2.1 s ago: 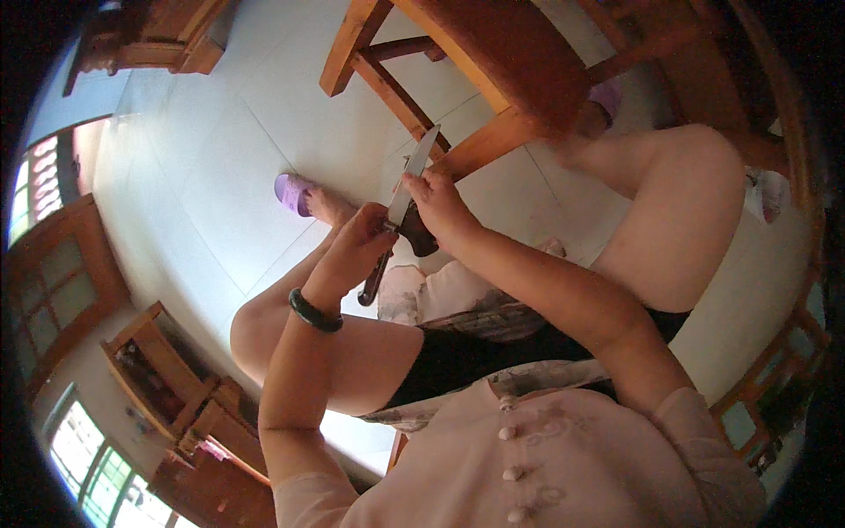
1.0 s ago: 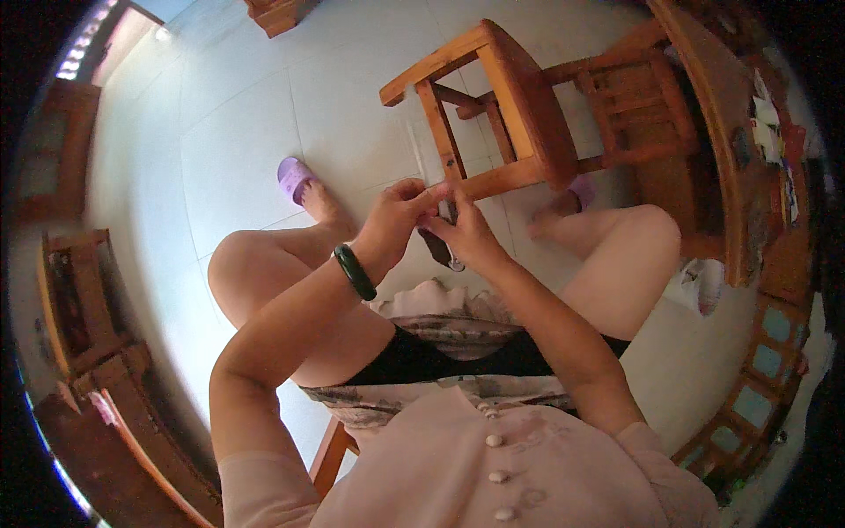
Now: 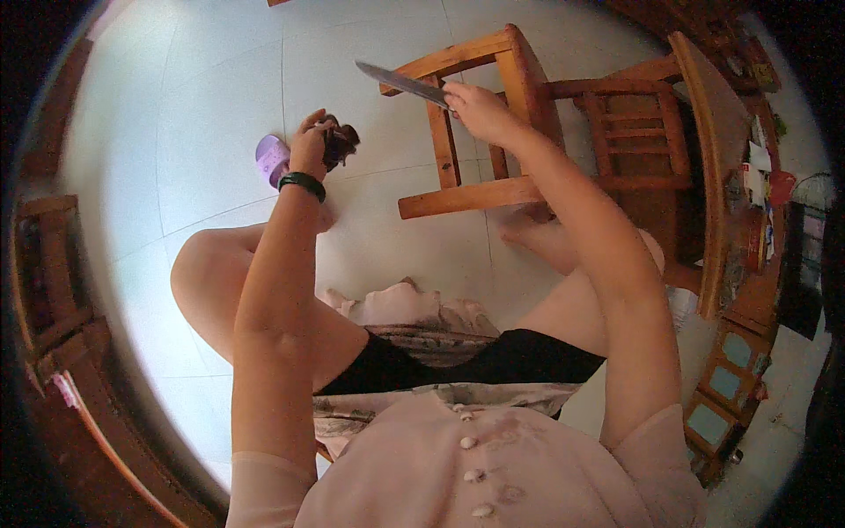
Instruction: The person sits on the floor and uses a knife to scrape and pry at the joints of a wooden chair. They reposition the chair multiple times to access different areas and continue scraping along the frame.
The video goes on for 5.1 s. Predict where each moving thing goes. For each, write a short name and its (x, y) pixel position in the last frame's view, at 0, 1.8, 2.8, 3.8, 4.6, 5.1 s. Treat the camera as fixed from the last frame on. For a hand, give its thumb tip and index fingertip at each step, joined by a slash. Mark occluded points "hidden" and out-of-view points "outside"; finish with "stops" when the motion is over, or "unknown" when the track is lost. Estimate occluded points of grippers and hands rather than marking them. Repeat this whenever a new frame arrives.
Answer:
long steel knife: (437, 96) (485, 153) (433, 219) (415, 154) (431, 161) (437, 166)
dark brown cloth: (335, 141) (416, 188) (413, 253) (465, 240) stops
left hand: (328, 114)/(332, 110) (437, 160)/(432, 165) (435, 215)/(444, 222) (414, 150)/(400, 174) (430, 159)/(412, 180) (431, 165)/(415, 184)
right hand: (445, 95)/(445, 99) (490, 148)/(503, 143) (442, 217)/(427, 218) (456, 132)/(457, 125) (461, 147)/(470, 145) (465, 153)/(475, 153)

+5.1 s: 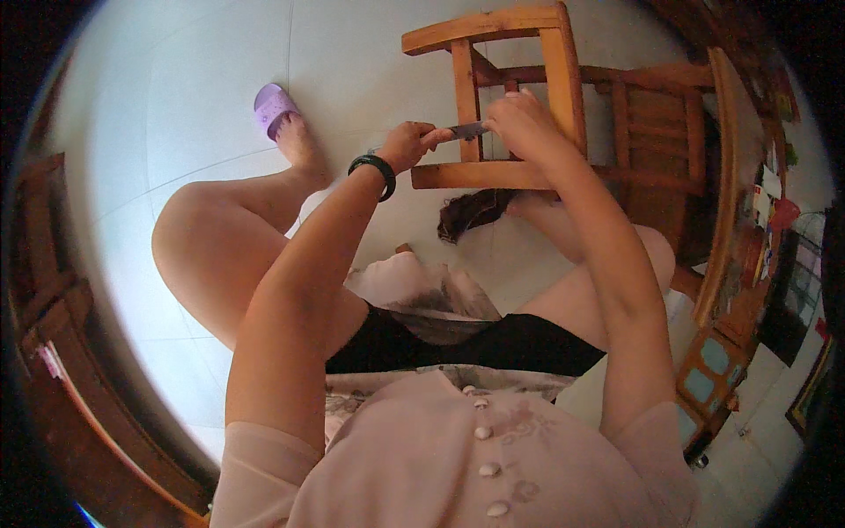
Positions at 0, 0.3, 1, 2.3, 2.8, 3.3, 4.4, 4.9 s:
long steel knife: (456, 133) (455, 132) (459, 132) (459, 151) (456, 144) (453, 138) (457, 143) (460, 148)
right hand: (488, 123)/(499, 125) (486, 125)/(494, 125) (490, 121)/(501, 123) (503, 146)/(513, 148) (500, 136)/(509, 138) (498, 131)/(504, 133) (500, 135)/(510, 136) (505, 137)/(513, 138)

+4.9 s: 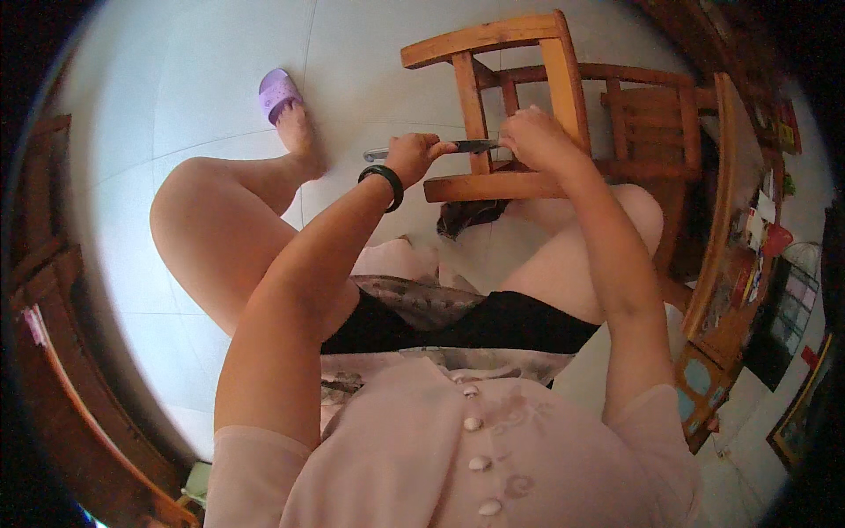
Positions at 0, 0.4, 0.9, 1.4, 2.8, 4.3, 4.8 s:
long steel knife: (461, 147) (455, 137) (459, 138) (455, 149) (458, 158) (386, 126) (414, 111)
small wooden chair: (566, 99) (566, 99) (566, 99) (566, 99) (566, 99) (540, 92) (541, 88)
left hand: (453, 145)/(429, 155) (452, 136)/(430, 145) (455, 142)/(437, 149) (447, 147)/(427, 159) (451, 159)/(426, 170) (420, 121)/(411, 123) (441, 103)/(438, 114)
right hand: (506, 139)/(514, 141) (500, 135)/(507, 136) (505, 134)/(512, 136) (495, 143)/(503, 143) (500, 154)/(505, 152) (518, 111)/(558, 69) (546, 102)/(554, 96)

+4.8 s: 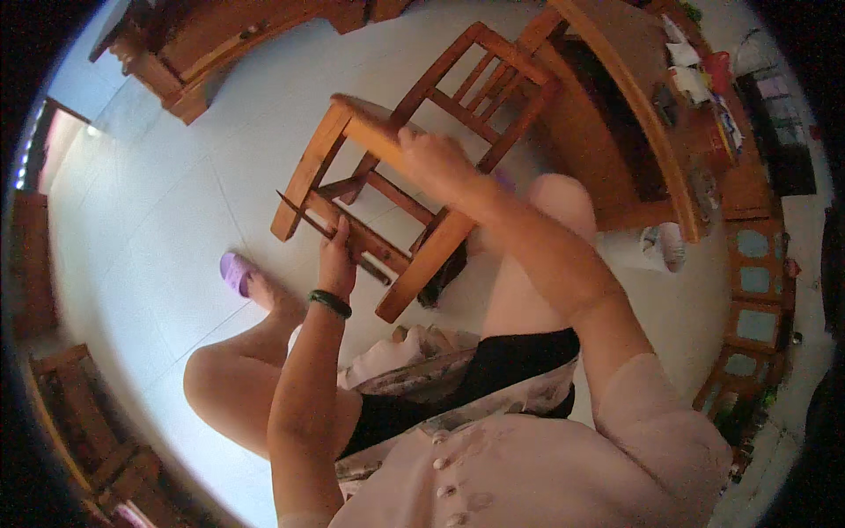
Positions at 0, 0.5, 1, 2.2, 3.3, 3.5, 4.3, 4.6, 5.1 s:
long steel knife: (327, 235) (303, 224) (240, 205) (320, 247) (321, 251) (321, 252) (325, 252) stops
small wooden chair: (393, 153) (374, 165) (358, 169) stops
left hand: (341, 216)/(347, 224) (312, 198)/(319, 205) (242, 179)/(252, 187) (312, 252)/(313, 268) (312, 255)/(308, 263) (312, 260)/(310, 264) (316, 258)/(311, 265) stops
right hand: (409, 158)/(413, 147) (384, 144)/(394, 137) (332, 221)/(317, 187) (350, 194)/(344, 183) (355, 213)/(362, 205) (356, 216)/(362, 210) (357, 215)/(363, 209) stops

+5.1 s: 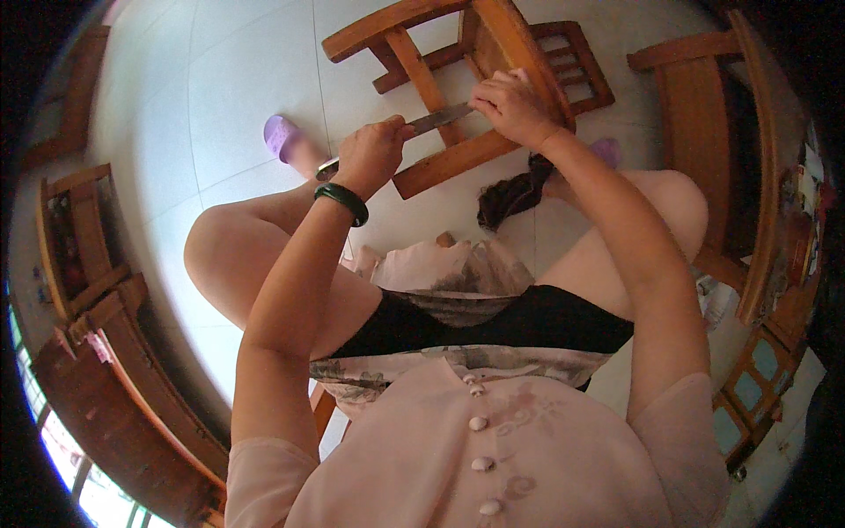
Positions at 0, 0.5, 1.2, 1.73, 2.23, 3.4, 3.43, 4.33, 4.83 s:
long steel knife: (417, 127) (420, 127) (417, 133) (415, 128) (418, 136) (420, 132) (420, 132) (399, 132) (400, 133)
left hand: (408, 130)/(398, 137) (409, 129)/(399, 135) (405, 134)/(398, 138) (408, 130)/(396, 138) (409, 136)/(400, 143) (411, 135)/(401, 141) (411, 134)/(400, 140) (390, 133)/(381, 143) (391, 137)/(382, 144)
right hand: (473, 102)/(480, 101) (475, 104)/(482, 102) (470, 103)/(479, 104) (465, 101)/(476, 98) (470, 103)/(479, 102) (473, 103)/(480, 101) (473, 103)/(480, 101) (456, 108)/(461, 101) (459, 109)/(466, 106)

